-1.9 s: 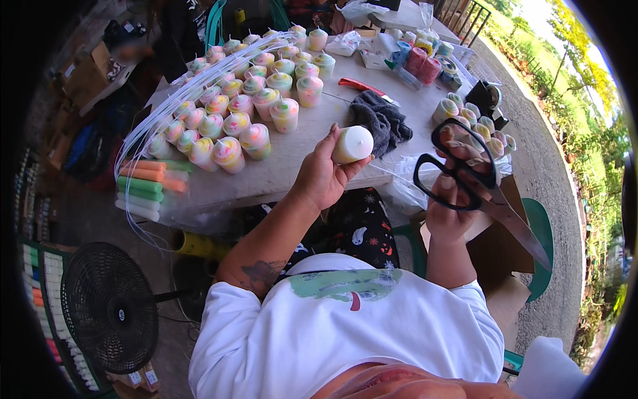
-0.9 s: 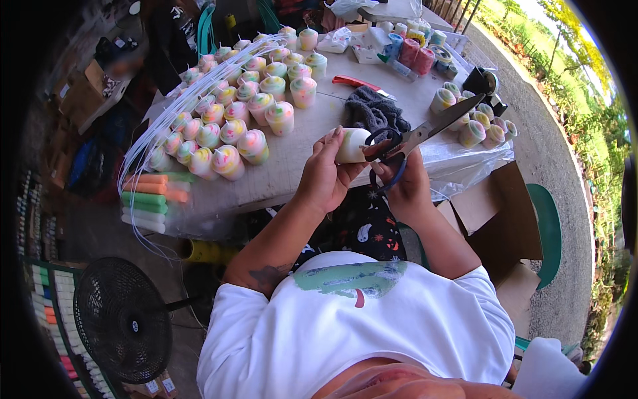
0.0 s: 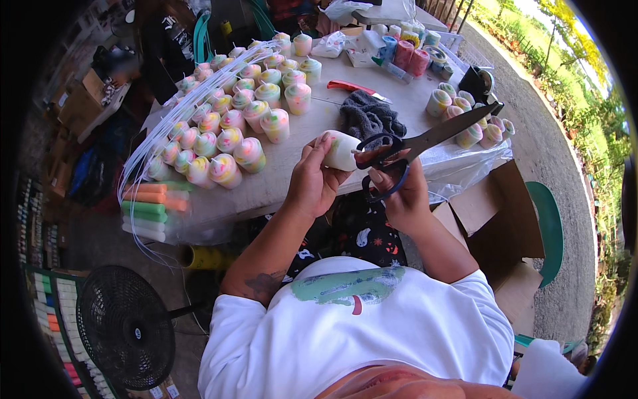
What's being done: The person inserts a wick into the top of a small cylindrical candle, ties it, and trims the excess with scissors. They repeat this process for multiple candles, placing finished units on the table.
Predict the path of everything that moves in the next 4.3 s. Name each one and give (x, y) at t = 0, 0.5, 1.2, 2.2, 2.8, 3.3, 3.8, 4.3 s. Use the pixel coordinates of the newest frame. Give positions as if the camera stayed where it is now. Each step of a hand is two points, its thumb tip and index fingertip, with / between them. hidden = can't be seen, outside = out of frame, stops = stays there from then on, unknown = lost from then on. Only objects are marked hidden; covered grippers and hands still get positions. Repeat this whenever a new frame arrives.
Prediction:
pastel swirl candle: (340, 151) (316, 172) (323, 178) (265, 133) stops
black-handled scissors: (414, 147) (376, 194) (371, 183) (414, 116) stops
long white wick: (357, 152) (384, 154) (385, 151) (411, 167) (414, 211) (408, 198) (410, 166) (440, 199)
left hand: (321, 132)/(336, 133) (318, 169)/(330, 127) (323, 180)/(335, 126) (329, 142)/(321, 131) (349, 220)/(342, 219) (334, 206)/(333, 202) (239, 182)/(239, 175) (338, 192)/(333, 189)
right hand: (379, 173)/(389, 149) (382, 225)/(376, 213) (373, 201)/(372, 195) (357, 143)/(359, 128) (475, 205)/(476, 202) (461, 206)/(462, 205) (509, 168)/(511, 163) (528, 197)/(527, 196)

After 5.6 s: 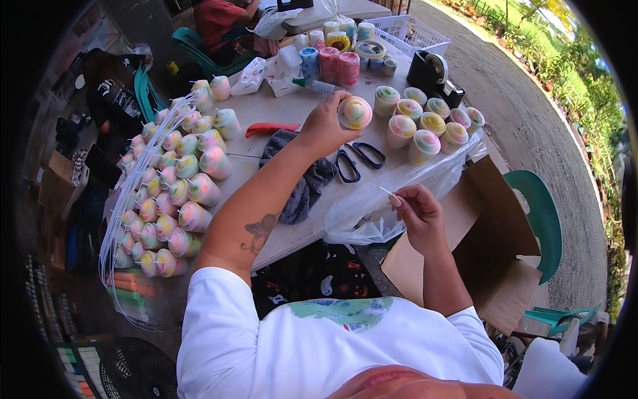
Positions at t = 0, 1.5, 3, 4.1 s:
pastel swirl candle: (355, 113) (224, 227) (237, 244) (221, 239)
long white wick: (389, 194) (271, 276) (262, 263) (306, 62)
left hand: (359, 135)/(347, 99) (267, 278)/(255, 264) (253, 250)/(222, 227) (238, 248)/(206, 223)
right hand: (394, 200)/(393, 197) (293, 276)/(289, 270) (289, 269)/(280, 265) (270, 34)/(280, 25)

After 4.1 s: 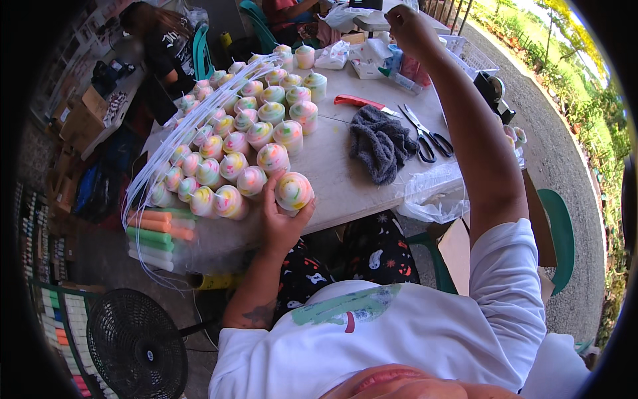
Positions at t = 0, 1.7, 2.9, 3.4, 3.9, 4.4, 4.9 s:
pastel swirl candle: (293, 192) (305, 191) (315, 196) (359, 211) (361, 209) (262, 194) (306, 184)
long white wick: (394, 55) (432, 171) (453, 183) (395, 93) stops
thin metal rod: (337, 120) (364, 167) (389, 220) (378, 221) (379, 220) (363, 132) (355, 102)
left hand: (310, 203)/(280, 173) (314, 199)/(298, 169) (318, 207)/(319, 176) (358, 222)/(360, 184) (358, 221)/(361, 182) (275, 195)/(254, 170) (308, 182)/(297, 164)
right hand: (379, 22)/(384, 18) (449, 177)/(439, 168) (466, 228)/(468, 220) (413, 210)/(407, 200) (428, 208)/(421, 180) (465, 111)/(457, 97) (396, 99)/(399, 95)

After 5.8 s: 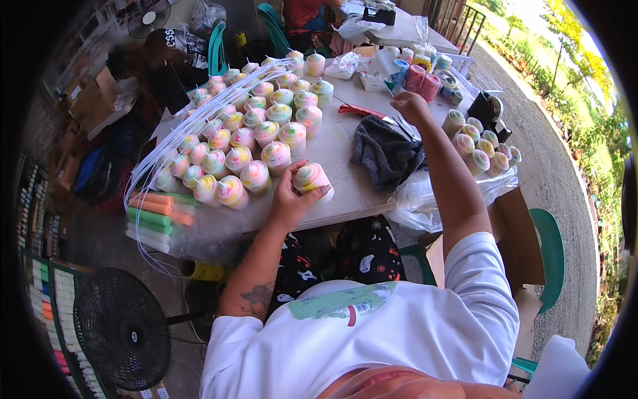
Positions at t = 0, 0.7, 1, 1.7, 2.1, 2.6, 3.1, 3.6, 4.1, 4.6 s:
pastel swirl candle: (313, 183) (313, 184) (308, 188) (299, 193) (304, 195) (307, 183) (312, 185) (308, 181) (327, 181) (330, 179)
long white wick: (389, 93) (419, 137) (353, 169) (360, 197) (348, 203) (349, 206) (344, 203) (347, 195) (353, 193) (353, 191)
left hand: (325, 188)/(307, 162) (313, 183)/(307, 159) (310, 185)/(307, 162) (330, 205)/(283, 159) (327, 204)/(293, 165) (267, 161)/(303, 158) (271, 165)/(308, 162) (270, 167)/(293, 156) (296, 163)/(312, 155) (298, 162)/(312, 152)
right hand: (390, 104)/(393, 100) (447, 185)/(440, 181) (397, 209)/(389, 208) (386, 208)/(384, 200) (382, 212)/(374, 202) (382, 216)/(376, 208) (378, 214)/(371, 205) (374, 213)/(367, 202) (363, 204)/(362, 195) (362, 202)/(359, 195)

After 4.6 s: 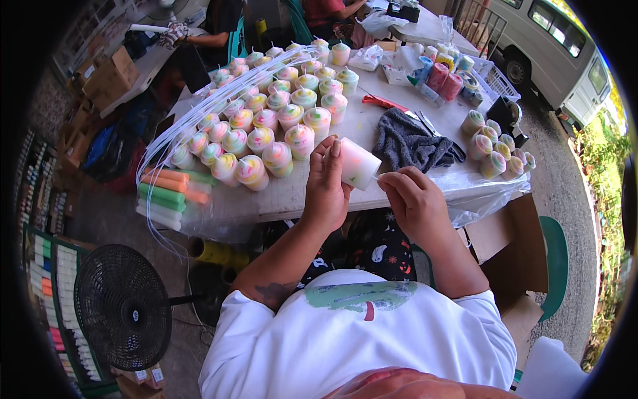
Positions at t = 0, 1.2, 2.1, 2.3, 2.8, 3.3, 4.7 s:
pastel swirl candle: (355, 164) (343, 166) (353, 175) (356, 187) (368, 194) (345, 217) (351, 216)
long white wick: (377, 178) (370, 185) (309, 148) (295, 157) (226, 219) (306, 213) (361, 209)
left hand: (324, 145)/(338, 137) (324, 149)/(319, 138) (323, 156)/(341, 141) (283, 148)/(301, 134) (124, 242)/(128, 227) (335, 239)/(322, 181) (363, 237)/(352, 197)
right hand: (386, 189)/(384, 181) (381, 199)/(381, 191) (360, 208)/(376, 162) (360, 214)/(370, 171) (379, 214)/(377, 177) (363, 234)/(354, 198) (371, 218)/(362, 211)

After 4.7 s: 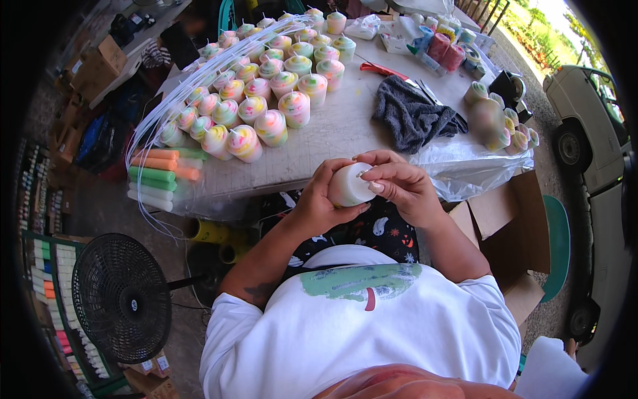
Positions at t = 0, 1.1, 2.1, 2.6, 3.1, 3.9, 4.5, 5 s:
pastel swirl candle: (351, 186) (354, 186) (354, 173) (358, 171) (364, 175) (354, 176) (355, 177) (357, 155)
long white wick: (363, 177) (367, 165) (378, 172) (381, 155) (377, 150) (380, 174) (383, 165) (384, 149)
left hand: (364, 208)/(351, 165) (363, 207)/(350, 166) (359, 197)/(356, 153) (370, 195)/(359, 156) (376, 199)/(364, 161) (361, 190)/(354, 150) (365, 197)/(350, 158) (357, 171)/(348, 137)
right hand: (373, 186)/(364, 179) (386, 172)/(369, 166) (384, 178)/(386, 175) (395, 163)/(382, 152) (386, 161)/(376, 151) (394, 181)/(393, 173) (396, 176)/(398, 163) (432, 101)/(426, 104)

